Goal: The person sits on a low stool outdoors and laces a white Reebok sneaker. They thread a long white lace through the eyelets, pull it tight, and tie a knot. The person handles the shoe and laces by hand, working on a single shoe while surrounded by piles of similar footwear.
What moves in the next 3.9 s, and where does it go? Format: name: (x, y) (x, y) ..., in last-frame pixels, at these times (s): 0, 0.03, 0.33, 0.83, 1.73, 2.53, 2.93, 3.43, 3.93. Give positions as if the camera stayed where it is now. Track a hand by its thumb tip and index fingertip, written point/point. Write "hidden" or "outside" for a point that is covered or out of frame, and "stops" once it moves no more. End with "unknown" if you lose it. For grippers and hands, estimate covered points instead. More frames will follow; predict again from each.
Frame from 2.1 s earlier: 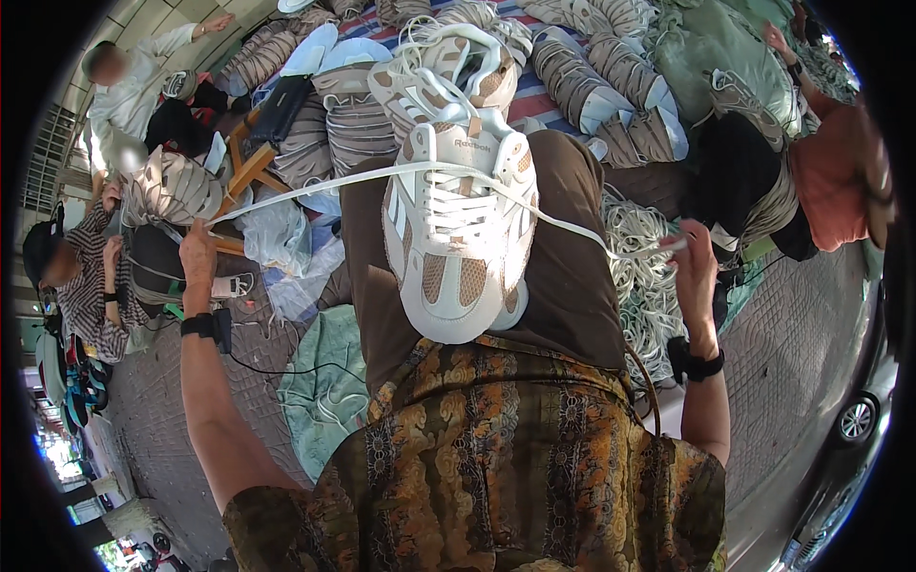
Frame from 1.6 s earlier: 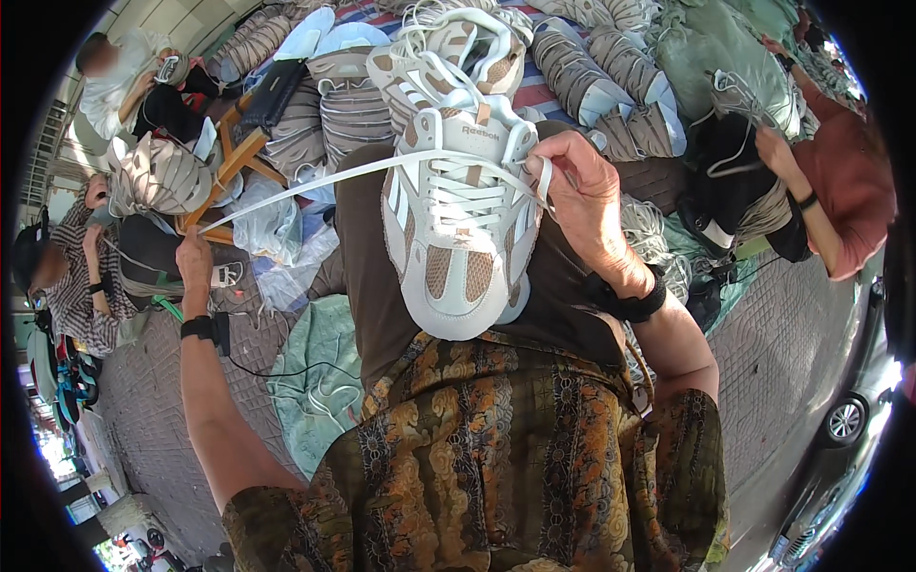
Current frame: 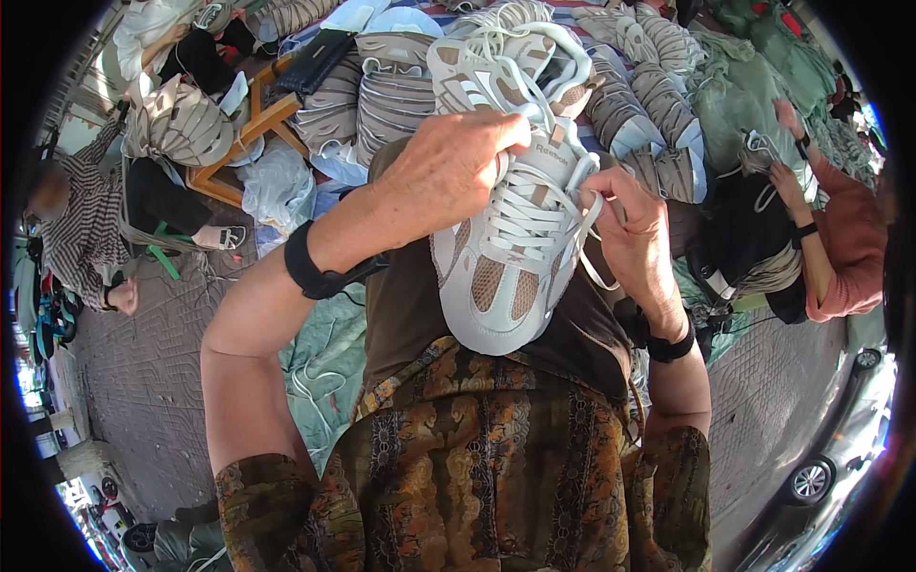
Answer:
long white shoelace: (530, 203) (532, 204) (529, 200) (529, 200) (513, 216) (611, 199) (536, 197) (536, 209) (533, 198)
left hand: (501, 149)/(517, 138) (504, 148)/(519, 138) (453, 129)/(471, 113) (478, 155)/(505, 134) (500, 163)/(517, 159) (702, 436)/(716, 424) (516, 102)/(520, 95) (548, 138)/(555, 128) (457, 137)/(452, 136)
right hand: (594, 200)/(590, 190) (595, 200)/(590, 189) (628, 177)/(621, 168) (591, 214)/(581, 180) (554, 185)/(574, 178) outside/(288, 20) (641, 215)/(630, 202) (606, 242)/(609, 232) (642, 175)/(632, 168)

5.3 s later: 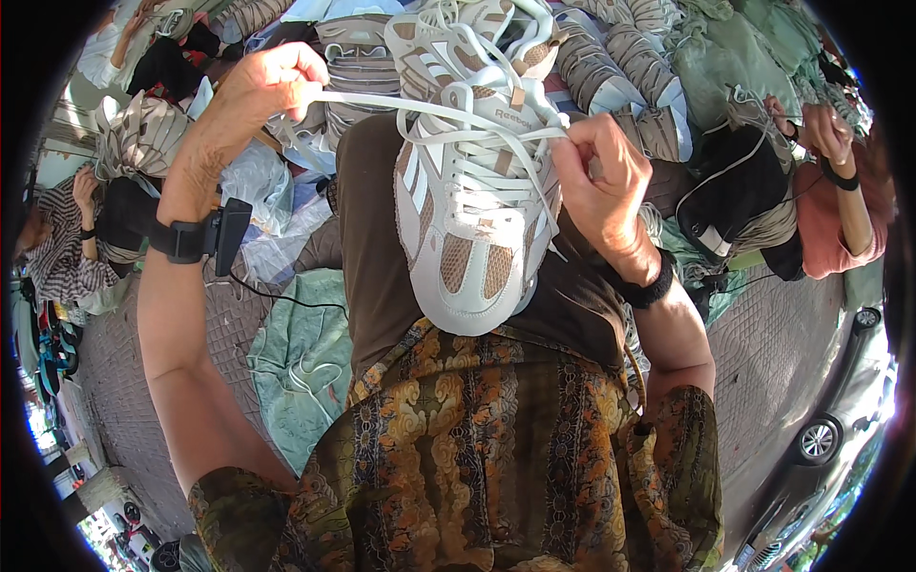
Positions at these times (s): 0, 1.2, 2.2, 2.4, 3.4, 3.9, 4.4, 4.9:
left hand: (320, 88)/(320, 85) (340, 80)/(351, 71) (457, 130)/(467, 115) (471, 112)/(478, 97) (427, 97)/(451, 75) (424, 114)/(454, 84) (437, 107)/(449, 89) (448, 105)/(469, 92)
right hand: (556, 145)/(570, 142) (553, 199)/(559, 189) (593, 125)/(590, 124) (660, 119)/(661, 119) (663, 175)/(663, 156) (551, 167)/(557, 149) (560, 182)/(566, 159) (579, 155)/(577, 126)

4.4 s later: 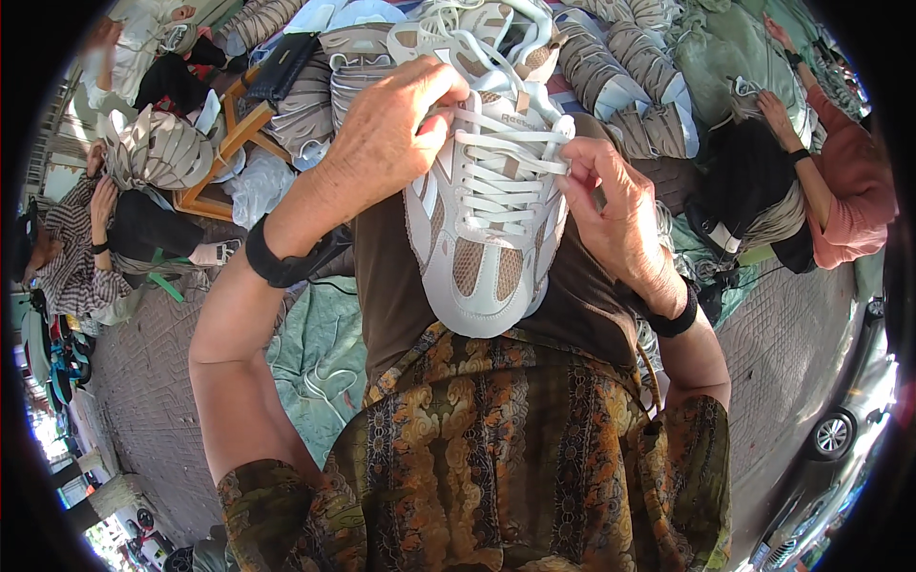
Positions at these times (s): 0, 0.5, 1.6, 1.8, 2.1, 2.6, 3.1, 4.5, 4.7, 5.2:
long white shoelace: (504, 166) (502, 165) (493, 156) (490, 156) (489, 155) (493, 156) (497, 163) (503, 167) stops
left hand: (440, 114)/(450, 96) (450, 112)/(470, 98) (310, 138)/(313, 123) (269, 156)/(266, 153) (233, 167)/(233, 161) (319, 125)/(322, 114) (433, 101)/(445, 97) (434, 111)/(465, 75) (452, 107)/(487, 77) (452, 112)/(488, 79)
right hand: (564, 183)/(569, 160) (581, 156)/(578, 127) (682, 205)/(679, 193) (694, 234)/(690, 224) (714, 249)/(711, 240) (631, 167)/(625, 157) (580, 149)/(584, 148) (577, 148)/(572, 140) stops

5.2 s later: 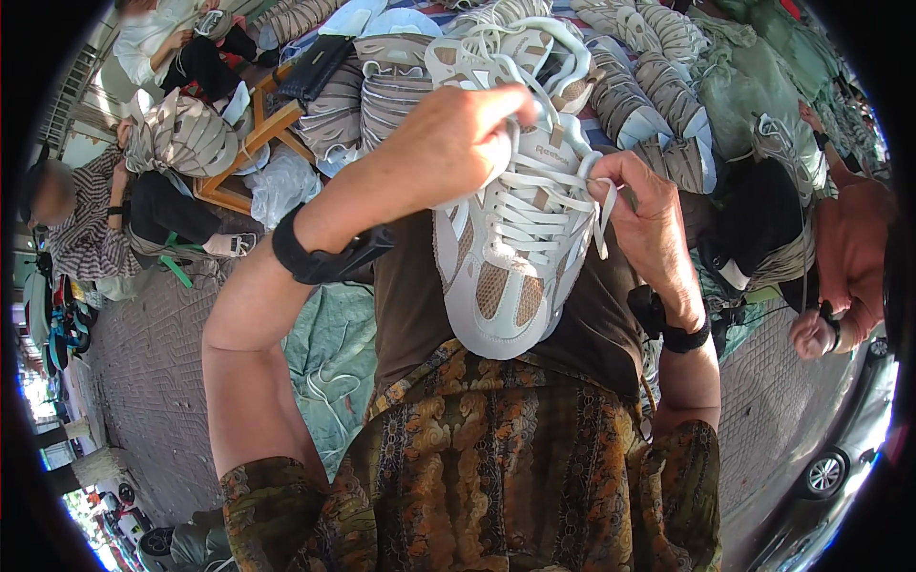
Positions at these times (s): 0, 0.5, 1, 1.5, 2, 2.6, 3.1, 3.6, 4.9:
long white shoelace: (535, 200) (520, 191) (519, 194) (526, 193) (533, 181) (529, 193) (534, 190) (537, 190) (539, 206)
left hand: (490, 138)/(526, 108) (478, 147)/(482, 150) (470, 154)/(486, 147) (467, 97)/(472, 99) (484, 163)/(485, 154) (497, 114)/(521, 102) (492, 156)/(507, 147) (484, 105)/(504, 91) (544, 169)/(544, 165)
right hand: (605, 185)/(597, 174) (533, 150)/(527, 148) (521, 161)/(519, 157) (596, 148)/(601, 151) (697, 205)/(698, 196) (572, 166)/(574, 159) (614, 180)/(608, 193) (620, 184)/(621, 165) (598, 183)/(589, 184)

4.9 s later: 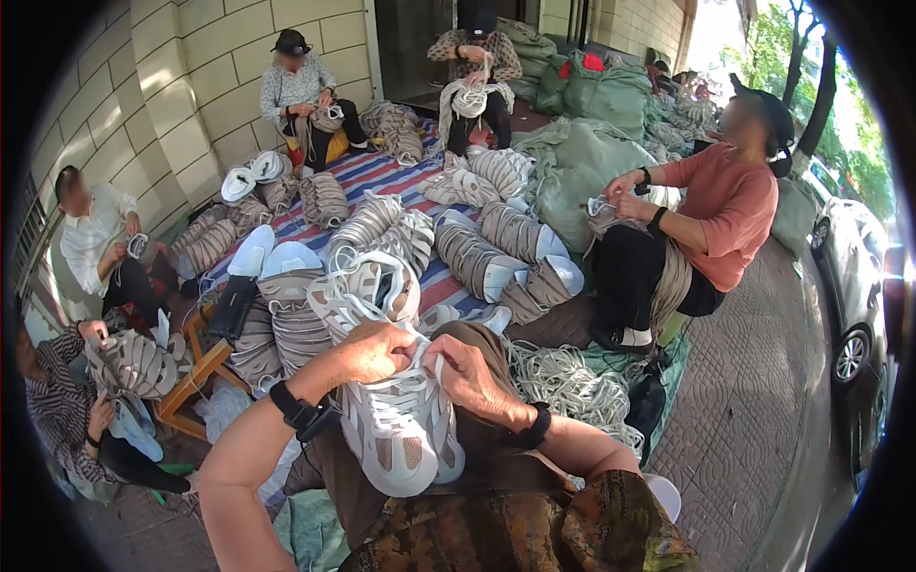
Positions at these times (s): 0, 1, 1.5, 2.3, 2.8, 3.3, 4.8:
white and tan Reebok sneaker upper: (401, 415) (394, 413) (394, 416) (395, 416) (392, 412) (397, 411) (392, 350)
long white shoelace: (405, 389) (385, 378) (372, 384) (387, 383) (390, 383) (399, 342) (399, 342)
stack of unlaced sneaker uppers: (448, 458) (448, 458) (448, 458) (448, 458) (448, 458) (446, 455) (415, 433)
left hand: (403, 363)/(403, 360) (223, 373)/(218, 378) (185, 331)/(191, 346) (250, 322)/(257, 333) (305, 364)/(308, 360) (335, 394)/(345, 380) (362, 384)/(359, 358)
right hand: (437, 358)/(433, 361) (433, 353)/(435, 356) (436, 364)/(435, 359) (440, 374)/(437, 366) (442, 389)/(447, 382) (457, 451)/(429, 418) (445, 361)/(420, 318)

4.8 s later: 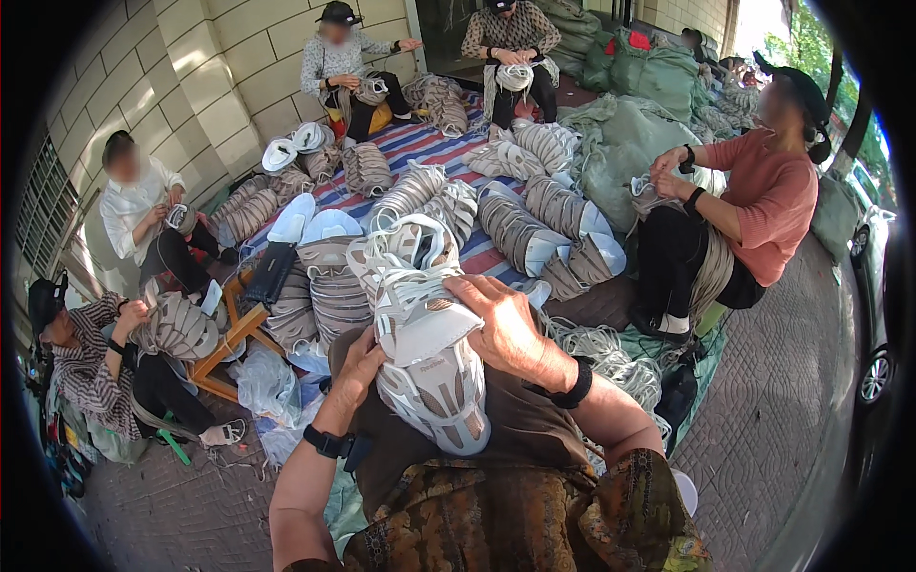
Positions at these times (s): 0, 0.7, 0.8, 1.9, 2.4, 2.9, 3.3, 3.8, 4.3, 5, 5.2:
white and tan Reebok sneaker upper: (422, 312) (434, 339) (437, 342) (463, 261) (495, 280) (479, 316) (456, 349) (473, 298) (485, 311) (512, 300) (522, 297)
stack of unlaced sneaker uppers: (439, 398) (446, 410) (449, 414) (427, 383) (422, 386) (418, 387) (419, 407) (421, 383) (429, 393) stops
left hand: (393, 346)/(392, 322) (377, 338)/(390, 328) (376, 345)/(389, 331) (395, 356)/(407, 338) (394, 371)/(404, 348) (390, 353)/(402, 332) (397, 350)/(406, 326) (399, 336)/(414, 312) (423, 365)/(412, 337) (408, 369)/(401, 343) (412, 364)/(405, 340)
right hand: (475, 326)/(452, 280) (468, 354)/(467, 299) (470, 356)/(471, 304) (496, 231)/(487, 224) (523, 260)/(513, 257) (517, 357)/(513, 340) (472, 499)/(434, 468) (480, 291)/(460, 272) (478, 304)/(447, 281) (539, 291)/(517, 260) (584, 340)/(578, 303)

